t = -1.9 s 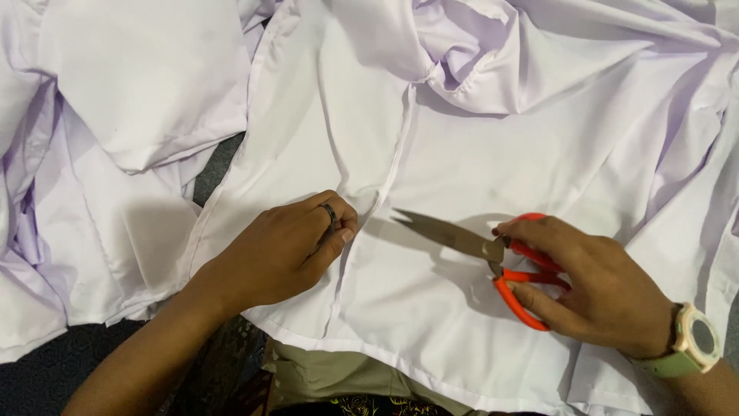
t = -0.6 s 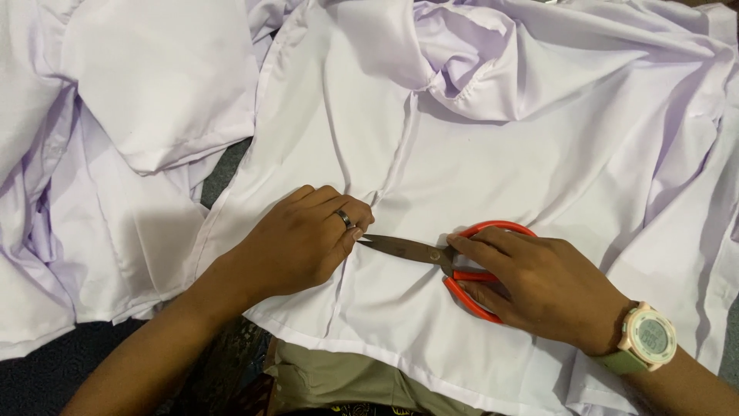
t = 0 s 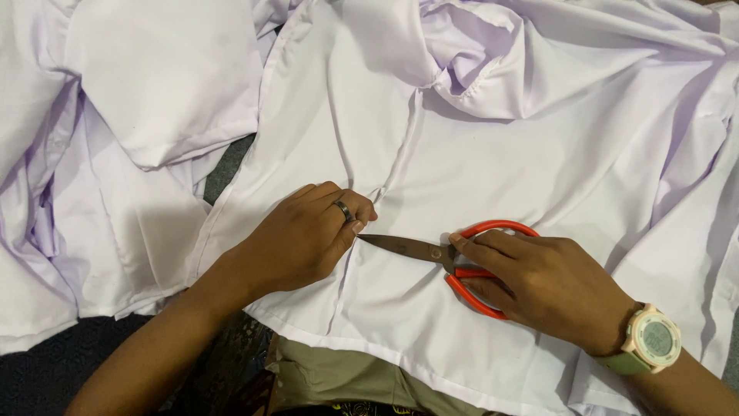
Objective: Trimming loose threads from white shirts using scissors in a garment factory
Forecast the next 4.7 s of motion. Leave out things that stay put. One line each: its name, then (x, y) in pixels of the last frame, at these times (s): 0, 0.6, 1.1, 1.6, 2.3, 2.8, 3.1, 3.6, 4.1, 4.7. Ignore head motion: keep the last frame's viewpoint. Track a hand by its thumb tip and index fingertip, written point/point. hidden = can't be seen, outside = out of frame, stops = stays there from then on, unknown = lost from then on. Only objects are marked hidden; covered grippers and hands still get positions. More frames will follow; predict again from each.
red-handled scissors: (448, 255) (493, 217) (529, 193) (530, 190) (536, 164) (495, 141) (503, 136) (503, 137) stops
left hand: (355, 222)/(365, 223) (109, 387)/(96, 370) (342, 242)/(333, 209) (401, 158)/(406, 107) (430, 62)/(446, 55) (432, 67)/(443, 61) (427, 60)/(433, 62) (427, 58)/(433, 65) (434, 63)/(434, 73) (429, 65)/(432, 72)
right hand: (471, 281)/(452, 241) (511, 245)/(510, 200) (530, 222)/(548, 179) (529, 220)/(548, 176) (537, 201)/(552, 151) (499, 165)/(517, 120) (502, 161)/(522, 123) (501, 164)/(520, 122) (507, 160)/(522, 134) (509, 166)/(522, 135)

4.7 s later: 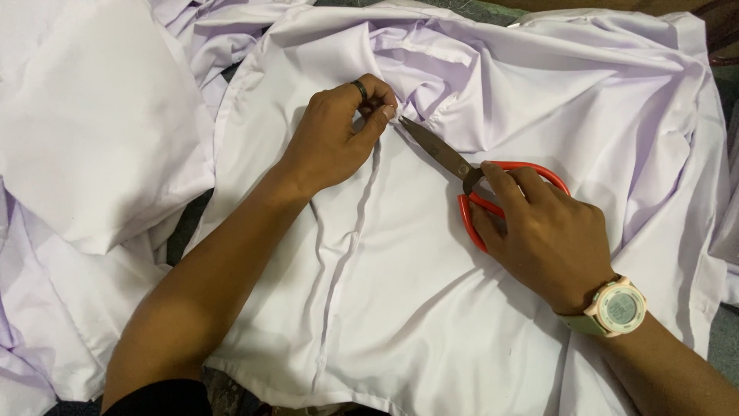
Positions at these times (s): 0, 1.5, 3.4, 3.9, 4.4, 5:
red-handled scissors: (471, 177) (464, 175) (536, 145) (580, 153) (577, 156) (551, 171)
white collared shirt: (441, 217) (438, 218) (462, 236) (462, 236) (465, 233) (468, 234)
right hand: (479, 201)/(488, 170) (469, 198)/(482, 168) (520, 180)/(566, 146) (562, 185)/(591, 149) (559, 187)/(585, 147) (534, 206)/(560, 169)

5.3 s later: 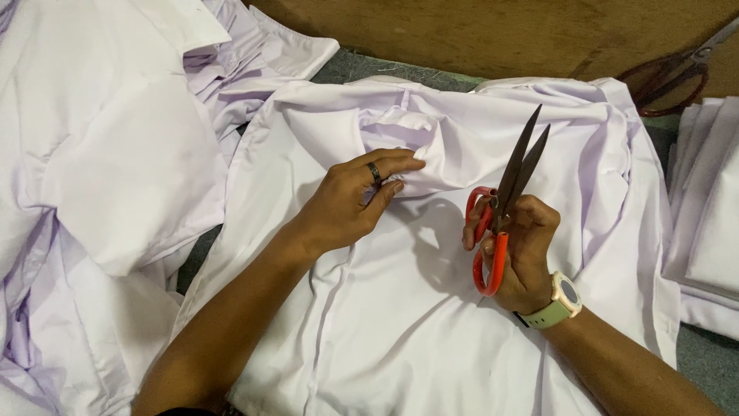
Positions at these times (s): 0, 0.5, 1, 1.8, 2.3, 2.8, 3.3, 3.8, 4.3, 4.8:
red-handled scissors: (501, 208) (502, 206) (502, 213) (512, 214) (514, 212) (515, 210) (518, 202) stops
left hand: (396, 180)/(419, 166) (387, 186)/(413, 143) (349, 158)/(343, 174) (358, 158)/(347, 133) (395, 201)/(384, 201) unknown
right hand: (491, 236)/(508, 200) (492, 237)/(509, 202) (492, 239)/(511, 205) (504, 245)/(522, 206) (503, 239)/(521, 201) (500, 233)/(518, 213) (506, 230)/(523, 198) stops

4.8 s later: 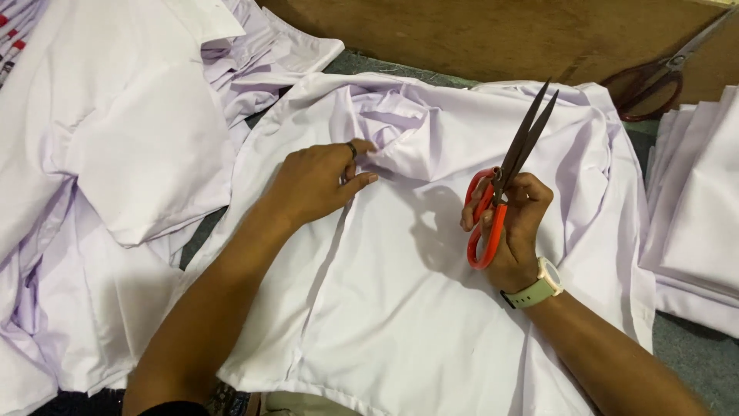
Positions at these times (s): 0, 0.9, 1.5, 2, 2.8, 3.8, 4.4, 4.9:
red-handled scissors: (500, 185) (481, 196) (476, 199) (476, 197) (481, 196) (483, 190) (494, 159) (474, 167)
white collared shirt: (425, 243) (425, 243) (430, 265) stops
left hand: (369, 178)/(357, 171) (343, 114)/(336, 100) (344, 143)/(343, 103) (370, 161)/(371, 140) (334, 66)/(337, 44) (344, 71)/(355, 48) (404, 102)/(410, 101) (407, 114)/(416, 105)
right hand: (489, 210)/(507, 178) (474, 220)/(488, 186) (470, 222)/(480, 192) (470, 222)/(482, 190) (471, 219)/(486, 189) (476, 214)/(487, 183) (486, 187)/(517, 153) (471, 193)/(493, 160)

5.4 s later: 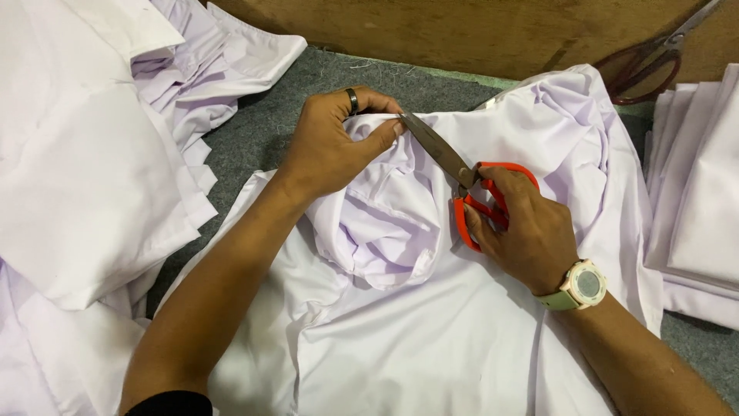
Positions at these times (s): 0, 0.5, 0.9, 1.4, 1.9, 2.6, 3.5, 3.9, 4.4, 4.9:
red-handled scissors: (468, 179) (470, 180) (470, 179) (480, 175) (471, 178) (471, 180) (502, 173) (509, 172) (510, 176) (513, 186)
left hand: (400, 125)/(402, 114) (406, 132)/(406, 118) (407, 131)/(405, 117) (405, 131)/(404, 118) (408, 133)/(410, 120) (410, 133)/(410, 121) (399, 120)/(403, 116) (370, 86)/(367, 80) (304, 100)/(287, 81) (256, 66)/(285, 31)
right hand: (464, 205)/(487, 171) (466, 205)/(487, 170) (470, 204)/(487, 171) (477, 201)/(497, 166) (469, 206)/(489, 171) (472, 202)/(489, 170) (489, 203)/(522, 173) (498, 199)/(521, 172) (499, 199)/(523, 171) (503, 208)/(532, 179)

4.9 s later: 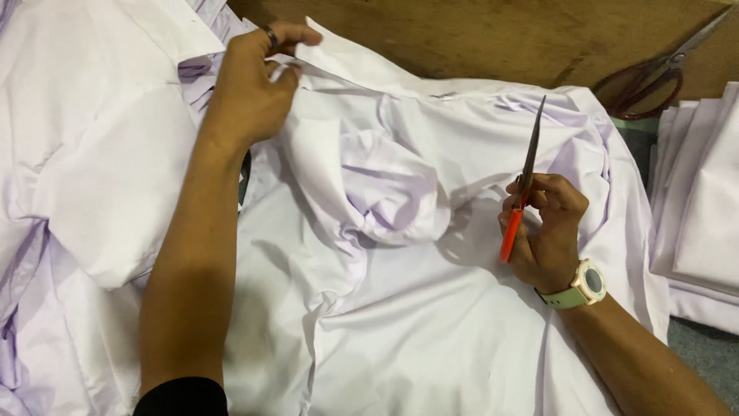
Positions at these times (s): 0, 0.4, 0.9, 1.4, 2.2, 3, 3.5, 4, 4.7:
red-handled scissors: (522, 191) (565, 191) (679, 236) (651, 264) (719, 322) (583, 251) (594, 287) (561, 277) (556, 274)
white collared shirt: (439, 272) (444, 268) (444, 265) (441, 293) (416, 298) (441, 277) (449, 276) (433, 262) (430, 265)
left hand: (290, 73)/(317, 44) (433, 178)/(450, 113) (362, 197)/(383, 194) (447, 256)/(440, 265) (417, 279)/(421, 250) (457, 218)/(456, 219) (499, 211)/(494, 221) (467, 188)/(470, 195) (467, 187)/(468, 199)
right hand: (511, 212)/(540, 184) (542, 209)/(569, 208) (620, 267)/(719, 240) (627, 313)/(683, 278) (676, 355)/outside (590, 290)/(614, 230) (628, 315)/(593, 270) (586, 308)/(566, 263) (578, 302)/(558, 257)

